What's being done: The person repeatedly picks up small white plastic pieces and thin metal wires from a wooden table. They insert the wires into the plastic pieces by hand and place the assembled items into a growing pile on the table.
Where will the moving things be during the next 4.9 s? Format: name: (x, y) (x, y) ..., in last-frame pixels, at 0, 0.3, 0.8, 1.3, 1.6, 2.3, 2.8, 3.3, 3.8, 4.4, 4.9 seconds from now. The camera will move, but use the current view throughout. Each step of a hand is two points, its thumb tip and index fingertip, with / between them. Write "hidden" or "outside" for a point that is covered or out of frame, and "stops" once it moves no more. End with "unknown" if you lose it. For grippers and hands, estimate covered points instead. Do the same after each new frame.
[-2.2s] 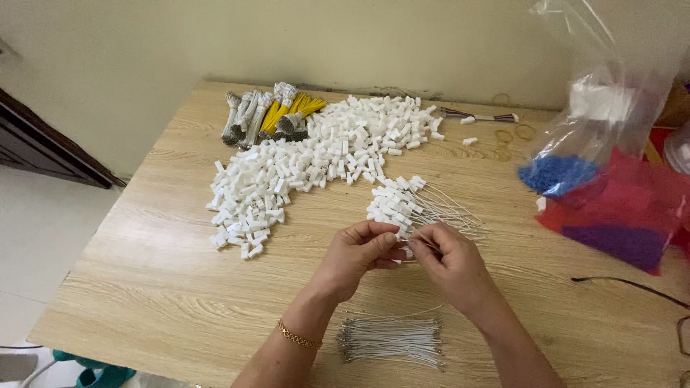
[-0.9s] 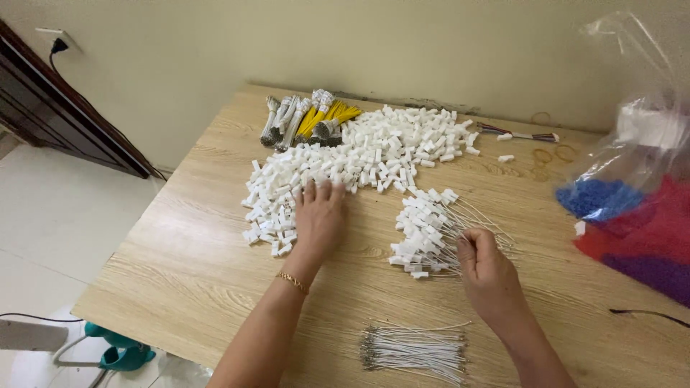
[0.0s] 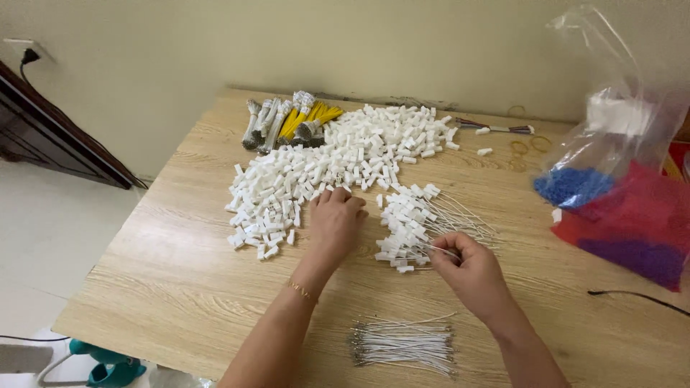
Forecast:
small bunch of thin white wires: (445, 252) (435, 253) (436, 251) (432, 252) (429, 255) (427, 254) (436, 231) (438, 234) (432, 245) stops
white plastic connector: hidden (388, 234) (394, 239) (394, 241) (398, 244) (402, 243) hidden hidden hidden hidden hidden
left hand: (365, 214)/(362, 208) (385, 236)/(391, 235) (382, 239)/(391, 228) (381, 239)/(391, 230) (387, 241)/(395, 232) (390, 238)/(399, 232) (376, 197)/(371, 185) (384, 200)/(376, 197) (386, 217)/(390, 211) (388, 222)/(391, 233) (401, 221)/(401, 232)
right hand: (432, 255)/(434, 251) (421, 256)/(422, 254) (422, 253)/(420, 245) (421, 255)/(422, 244) (416, 257)/(417, 248) (412, 256)/(415, 254) (433, 234)/(428, 228) (428, 241)/(439, 226) (417, 247)/(414, 242) (418, 250)/(420, 242) (418, 247)/(421, 243)

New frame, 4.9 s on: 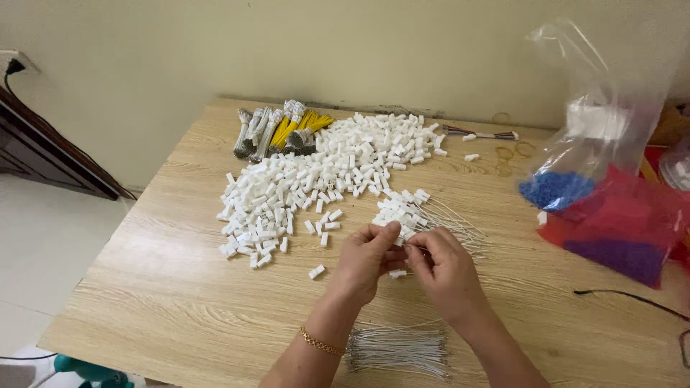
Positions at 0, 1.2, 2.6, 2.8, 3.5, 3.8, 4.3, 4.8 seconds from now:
bunch of thin white wires: hidden (376, 336) (427, 250) (429, 250) stops
white plastic connector: hidden hidden (385, 245) (395, 246) (401, 251) (393, 238) (396, 242) (400, 245)
left hand: (392, 225)/(392, 236) (342, 219)/(337, 216) (385, 244)/(391, 239) (390, 244)/(397, 242) (397, 245)/(404, 249) (385, 238)/(391, 230) (389, 241)/(398, 232) (393, 245)/(402, 239)
right hand: (409, 250)/(412, 245) (371, 343)/(384, 337) (413, 258)/(412, 257) (413, 255)/(415, 254) (412, 255)/(412, 255) (417, 251)/(416, 253) (417, 250)/(429, 256) (420, 250)/(430, 256)

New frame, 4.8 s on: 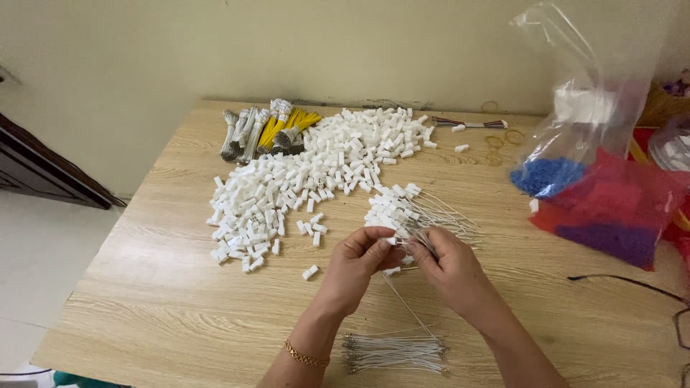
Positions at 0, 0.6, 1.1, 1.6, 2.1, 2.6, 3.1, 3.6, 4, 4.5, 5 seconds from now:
bunch of thin white wires: (425, 242) (420, 240) (401, 276) (407, 263) (420, 250) (428, 245) (420, 252) (427, 244) (430, 247) (427, 247) (417, 246)
white plastic connector: (309, 272) (309, 272) (309, 272) (333, 261) (357, 251) (384, 239) (386, 242) (394, 246) (395, 247) (393, 240) (399, 244)
white plastic connector: (391, 241) (405, 235) hidden hidden hidden hidden hidden hidden hidden hidden hidden
left hand: (384, 241)/(393, 235) (395, 233)/(403, 232) (384, 222)/(384, 200) (319, 265)/(305, 254) (347, 242)/(349, 229) (374, 227)/(380, 230) (379, 234)/(389, 220) (388, 249)/(393, 243) (386, 246)/(394, 242) (382, 236)/(392, 237) (390, 237)/(398, 241)
right hand: (411, 245)/(422, 250) (411, 240)/(417, 246) (388, 283)/(401, 272) (395, 267)/(402, 276) (405, 255)/(398, 249) (410, 247)/(408, 246) (401, 254)/(401, 247) (412, 246)/(418, 241) (412, 248)/(421, 244) (413, 249)/(417, 247) (409, 252)/(413, 244)

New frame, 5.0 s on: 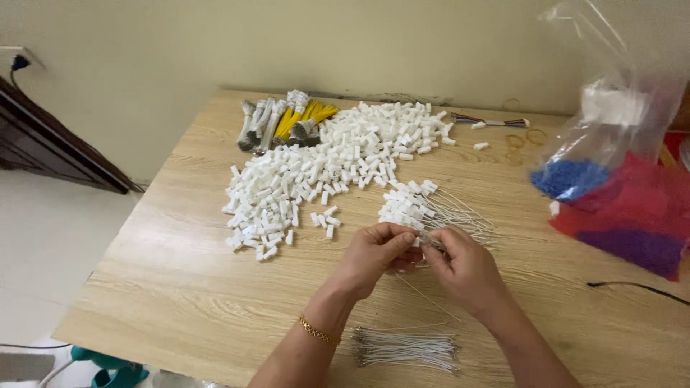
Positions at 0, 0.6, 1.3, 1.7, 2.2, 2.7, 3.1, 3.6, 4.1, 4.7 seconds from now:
bunch of thin white wires: (433, 244) (407, 276) (438, 254) (445, 241) (448, 247) (442, 247) (441, 243) (434, 249) (429, 251) (442, 230)
white plastic connector: hidden hidden (377, 232) (399, 241) (402, 240) (406, 244) (404, 242) (407, 243) (406, 243) hidden
left hand: (406, 233)/(414, 237) (334, 232)/(320, 226) (372, 233)/(380, 230) (390, 234)/(406, 238) (390, 232)/(406, 238) (396, 235)/(409, 241) (394, 233)/(402, 241) (397, 233)/(405, 240) (398, 233)/(405, 239) (337, 220)/(337, 217)
right hand: (425, 249)/(430, 241) (394, 286)/(412, 290) (426, 259)/(423, 257) (433, 248)/(423, 243) (428, 247)/(429, 249) (425, 246)/(429, 248) (427, 245)/(429, 245) (422, 249)/(427, 242) (415, 250)/(422, 249) (435, 233)/(440, 230)

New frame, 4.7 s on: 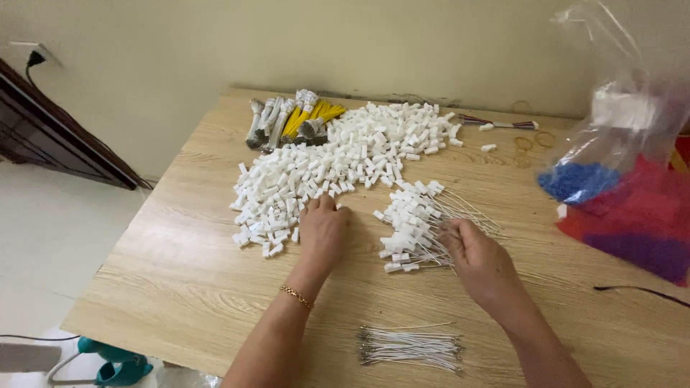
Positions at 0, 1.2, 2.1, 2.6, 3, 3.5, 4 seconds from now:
bunch of thin white wires: (451, 232) (454, 246) (449, 250) (448, 248) (446, 252) (440, 246) (454, 233)
left hand: (344, 220)/(344, 217) (418, 241)/(422, 244) (402, 228)/(406, 223) (406, 230)/(410, 226) (408, 233)/(410, 229) (412, 233)/(412, 230) (339, 211)/(335, 207)
right hand: (443, 235)/(448, 232) (436, 248)/(437, 252) (432, 255)/(438, 248) (428, 250)/(435, 246) (429, 253)/(434, 246) (429, 248)/(435, 246) (447, 237)/(453, 232)

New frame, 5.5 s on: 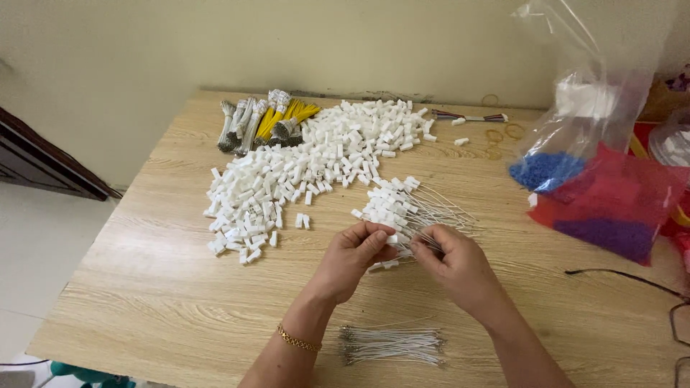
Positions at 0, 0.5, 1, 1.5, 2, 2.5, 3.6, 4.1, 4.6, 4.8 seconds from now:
bunch of thin white wires: (429, 241) (428, 243) (418, 241) (415, 242) (428, 223) (427, 236) (433, 237) (424, 246) (410, 251) (409, 248)
white plastic connector: hidden hidden hidden hidden hidden hidden (363, 224) (387, 234) (385, 238) (383, 243)
left hand: (381, 234)/(392, 233) (385, 233)/(395, 235) (386, 232)/(393, 234) (388, 230)/(396, 233) (308, 223)/(304, 223) (326, 231)/(328, 226) (367, 229)/(362, 224) (376, 229)/(383, 220) (378, 239)/(379, 232) (372, 240)/(373, 232)
right hand: (414, 248)/(416, 246) (413, 248)/(417, 242) (407, 245)/(411, 243) (406, 244)/(412, 246) (421, 231)/(426, 220) (414, 244)/(413, 241) (413, 246)/(411, 243) (409, 251)/(415, 253) (399, 258)/(404, 250) (397, 253)/(400, 250)

